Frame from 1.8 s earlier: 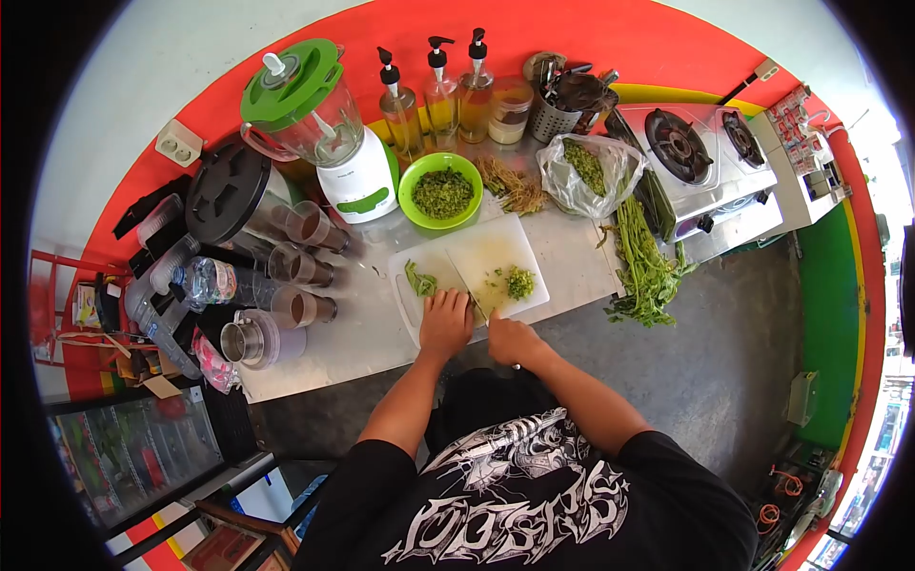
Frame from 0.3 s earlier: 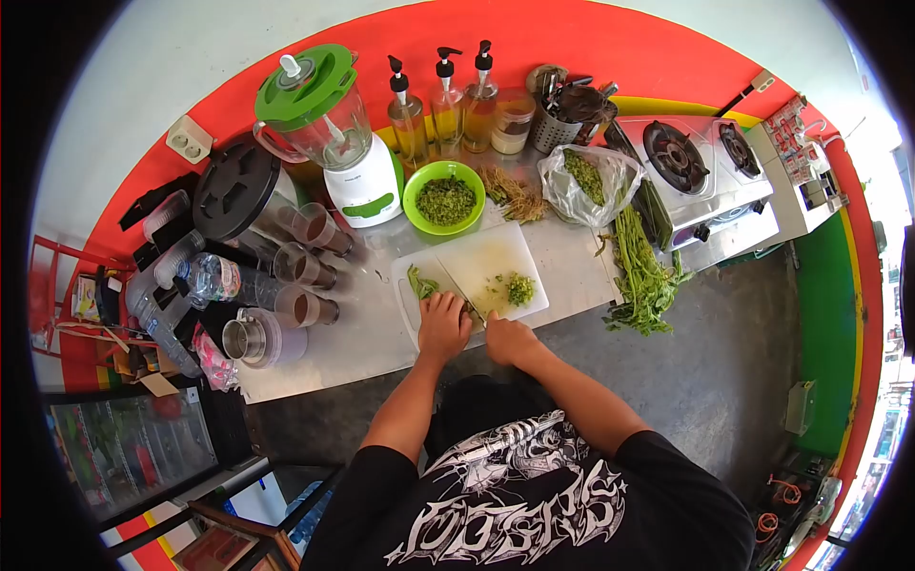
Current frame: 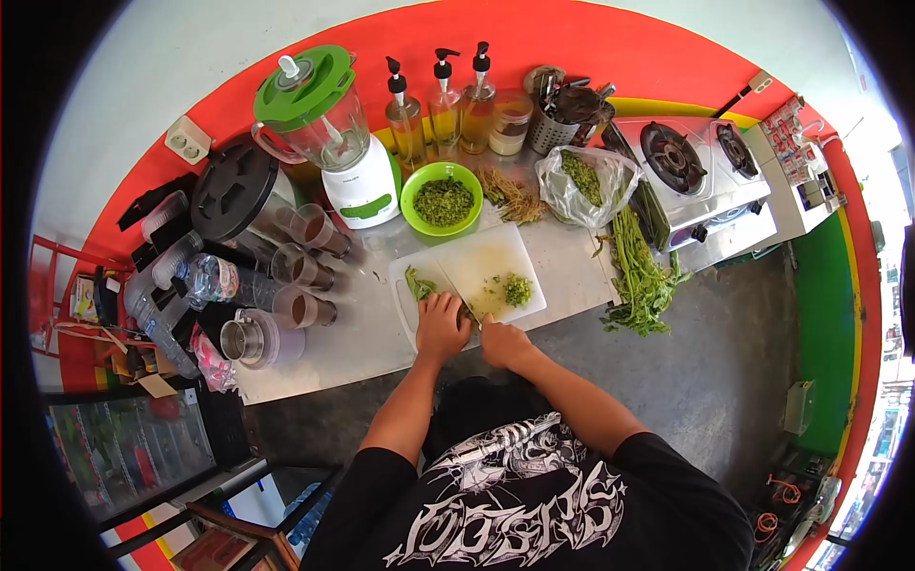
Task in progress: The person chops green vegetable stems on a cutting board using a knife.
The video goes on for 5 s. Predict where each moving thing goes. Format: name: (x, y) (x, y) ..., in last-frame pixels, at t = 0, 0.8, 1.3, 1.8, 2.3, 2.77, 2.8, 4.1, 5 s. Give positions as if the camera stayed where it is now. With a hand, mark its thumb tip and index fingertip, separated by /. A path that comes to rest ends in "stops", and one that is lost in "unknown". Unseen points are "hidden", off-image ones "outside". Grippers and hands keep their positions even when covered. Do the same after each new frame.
bunch of green vegetable stems: (426, 293) (426, 292) (426, 292) (426, 291) (427, 291) (426, 288) (427, 288) (416, 325) (434, 312)
left hand: (464, 317)/(459, 308) (462, 318)/(458, 308) (461, 313)/(457, 305) (459, 315)/(456, 305) (452, 312)/(451, 305) (441, 309)/(441, 302) (440, 309)/(440, 302) (410, 327)/(412, 322) (426, 331)/(418, 317)

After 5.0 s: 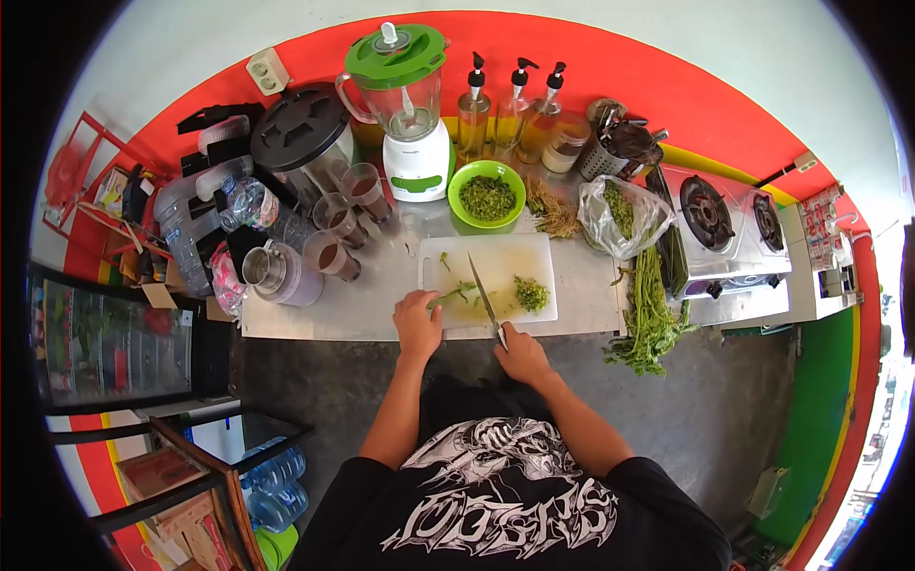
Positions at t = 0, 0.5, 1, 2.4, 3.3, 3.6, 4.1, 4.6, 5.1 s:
bunch of green vegetable stems: (453, 294) (436, 304) (438, 304) (440, 303) (441, 302) (433, 304) (431, 303) (441, 302) (440, 303)
left hand: (441, 310)/(437, 295) (482, 303)/(484, 296) (483, 303)/(482, 297) (477, 306)/(476, 303) (472, 312)/(475, 306) (469, 307)/(470, 304) (470, 303)/(470, 300) (471, 312)/(471, 306) (470, 315)/(471, 310)

